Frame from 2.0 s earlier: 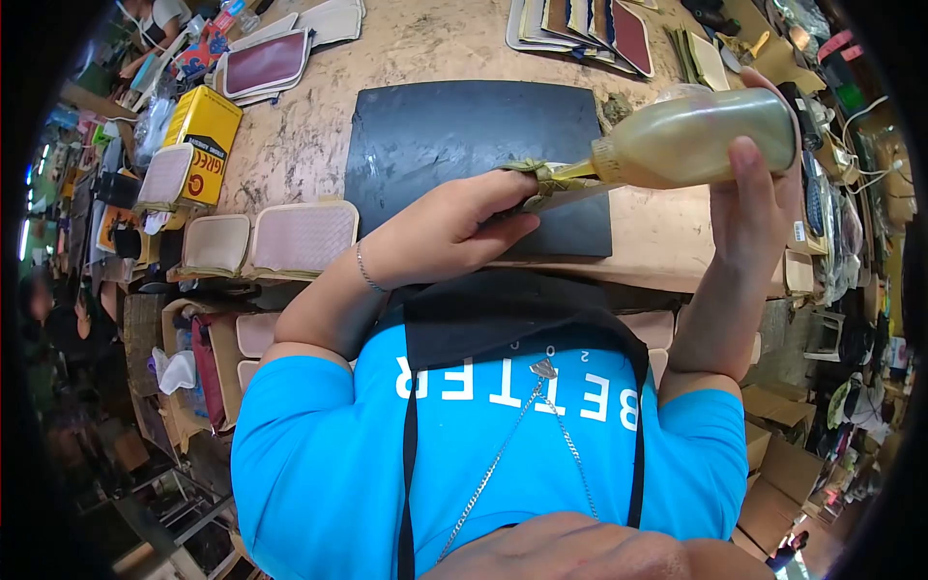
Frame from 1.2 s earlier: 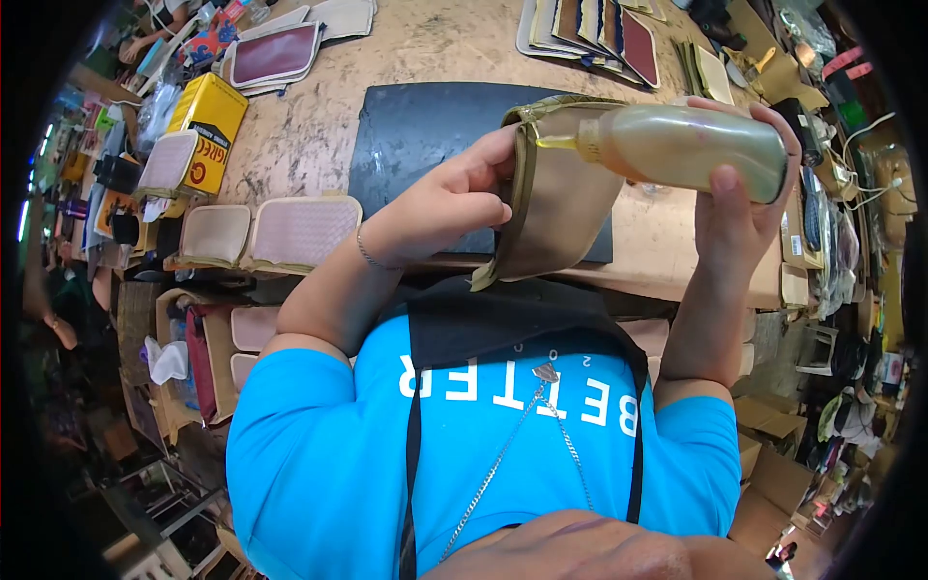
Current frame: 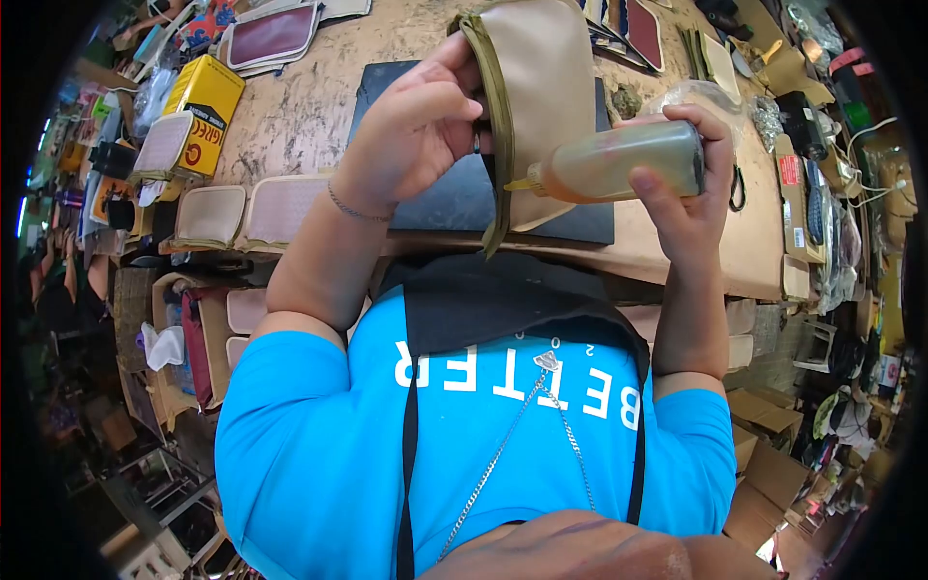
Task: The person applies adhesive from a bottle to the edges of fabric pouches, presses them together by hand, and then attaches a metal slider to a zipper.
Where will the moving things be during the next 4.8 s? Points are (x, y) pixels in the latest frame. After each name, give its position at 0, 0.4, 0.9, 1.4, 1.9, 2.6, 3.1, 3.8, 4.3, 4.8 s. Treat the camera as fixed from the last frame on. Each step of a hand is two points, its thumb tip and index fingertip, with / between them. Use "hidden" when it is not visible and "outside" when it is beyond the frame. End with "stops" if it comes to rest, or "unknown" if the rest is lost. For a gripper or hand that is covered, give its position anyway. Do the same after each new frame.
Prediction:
translucent glue squeeze bottle: (616, 164) (607, 178) (595, 196) (641, 101) (696, 127) (669, 137) (677, 139) (667, 138) (746, 121) (728, 113)
beige pouch with olive zipper: (536, 109) (532, 98) (517, 91) (530, 105) (500, 139) (502, 144) (505, 144) (505, 143) (564, 152) (566, 158)
left hand: (469, 101)/(514, 40) (460, 82)/(502, 12) (438, 56)/outside (476, 131)/(520, 97) (485, 148)/(491, 137) (485, 150)/(493, 138) (486, 148)/(492, 133) (486, 148)/(491, 134) (532, 189)/(563, 121) (540, 202)/(571, 135)
right hand: (628, 171)/(670, 110) (610, 187)/(651, 124) (598, 208)/(632, 143) (690, 101)/(643, 76) (742, 118)/(734, 92) (688, 125)/(717, 93) (699, 128)/(728, 101) (680, 131)/(718, 97) (784, 147)/(816, 126) (760, 121)/(799, 106)

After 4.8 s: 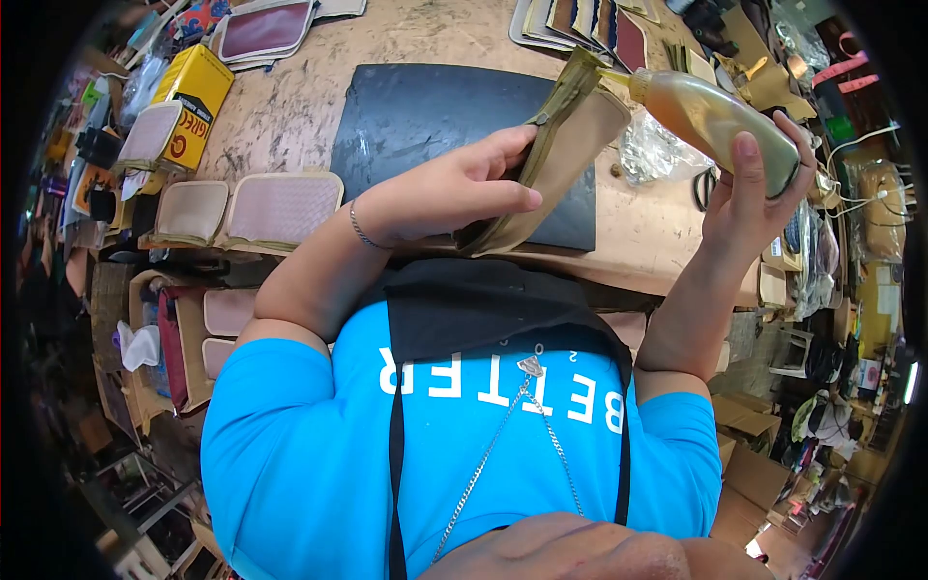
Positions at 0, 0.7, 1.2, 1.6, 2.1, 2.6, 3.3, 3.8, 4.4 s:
translucent glue squeeze bottle: (715, 125) (672, 145) (646, 165) (626, 190) (622, 211) (611, 221) (702, 118) (708, 148) (728, 161)
beige pouch with olive zipper: (558, 162) (560, 173) (563, 172) (559, 150) (538, 134) (532, 123) (559, 147) (549, 155) (536, 97)
left hand: (533, 204)/(563, 141) (523, 195)/(562, 134) (515, 181)/(558, 126) (498, 142)/(545, 105) (466, 104)/(522, 84) (468, 92)/(520, 73) (490, 175)/(527, 141) (490, 176)/(528, 144) (496, 175)/(514, 115)
right hand: (745, 133)/(783, 119) (709, 146)/(737, 117) (684, 160)/(700, 124) (655, 183)/(677, 140) (649, 213)/(676, 159) (627, 231)/(658, 170) (750, 129)/(766, 84) (752, 166)/(777, 110) (784, 186)/(792, 133)

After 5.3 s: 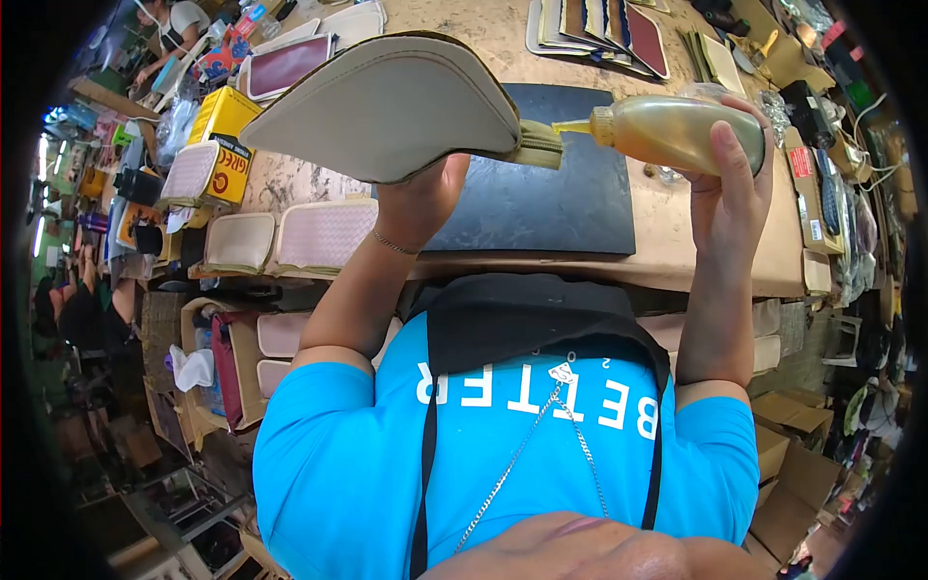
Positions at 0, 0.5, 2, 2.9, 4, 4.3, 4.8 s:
translucent glue squeeze bottle: (674, 135) (668, 164) (686, 208) (658, 202) stops
beige pouch with olive zipper: (394, 109) (388, 89) (462, 63) (760, 288) (787, 266) stops
stack of beige zipper pouches: (715, 61) (715, 61) (715, 61) (715, 61) (715, 61) (715, 61) (729, 42)
left hand: (457, 146)/(459, 120) (453, 139)/(452, 109) (527, 158)/(509, 102) (698, 266)/(703, 265) (666, 198)/(674, 218) (663, 193)/(672, 217) (656, 188)/(672, 210)
right hand: (727, 125)/(728, 94) (718, 169)/(728, 116) (689, 227)/(710, 239) (790, 272)/(782, 259) (757, 213)/(765, 202) (740, 108)/(737, 89) (743, 76)/(753, 70)

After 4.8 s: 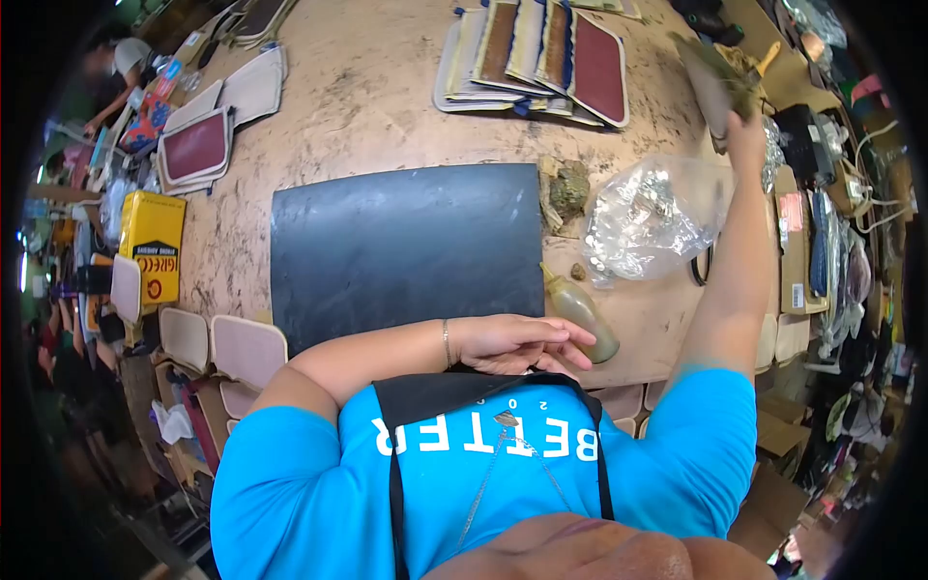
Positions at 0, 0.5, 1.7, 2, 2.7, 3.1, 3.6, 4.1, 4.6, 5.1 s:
stack of beige zipper pouches: (718, 84) (521, 44) (333, 203) stops
beige pouch with olive zipper: hidden hidden (445, 324) (442, 358) (420, 359) (425, 345) (413, 341) (416, 343) (404, 341) (382, 348)
small metal zipper slider: hidden hidden hidden hidden hidden hidden hidden (415, 254) (399, 240) (404, 224)
left hand: (565, 332)/(589, 345) (547, 403)/(567, 394) (392, 264)/(395, 229) (441, 274)/(440, 239) (431, 269)/(439, 269) (411, 238)/(425, 237) (386, 246)/(393, 222) (374, 238)/(379, 219) (363, 239)/(364, 220) (366, 246)/(368, 230)
right hand: (732, 114)/(745, 104) (571, 216)/(583, 155) (463, 400)/(461, 374) (473, 447)/(465, 413) (583, 312)/(578, 296) (614, 243)/(612, 228) (659, 198)/(660, 185) (435, 255)/(422, 234) (413, 246)/(402, 221) (415, 223)/(411, 205)

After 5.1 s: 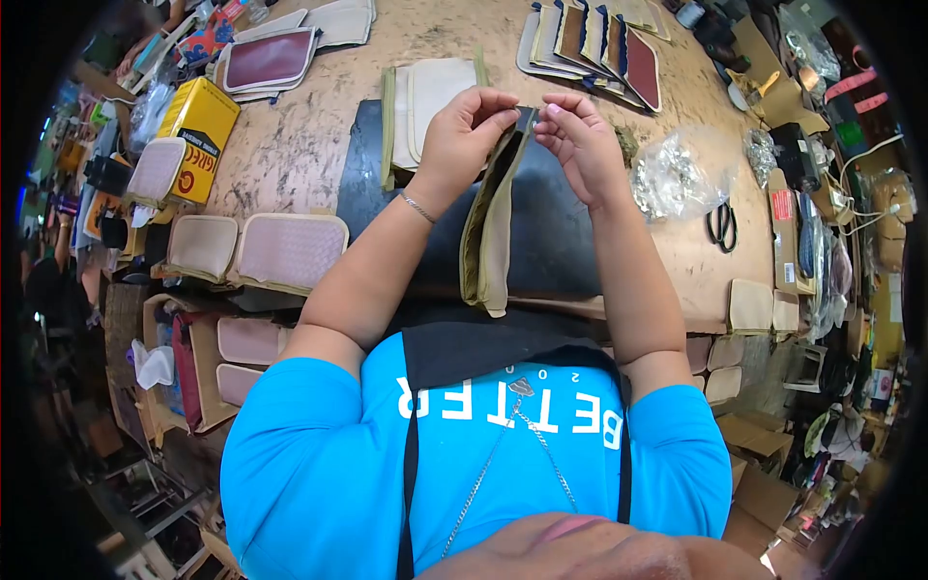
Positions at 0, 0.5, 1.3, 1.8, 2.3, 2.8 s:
beige pouch with olive zipper: (493, 215) (497, 215) (514, 212) stops
left hand: (512, 114)/(513, 106) (513, 114)/(513, 101) (535, 115)/(535, 102) (541, 119)/(541, 108) (550, 119)/(554, 108) (543, 114)/(547, 105)
right hand: (553, 108)/(546, 99) (521, 142)/(522, 135) (563, 108)/(564, 99) (566, 118)/(560, 107) (585, 110)/(579, 102) (569, 125)/(562, 118)

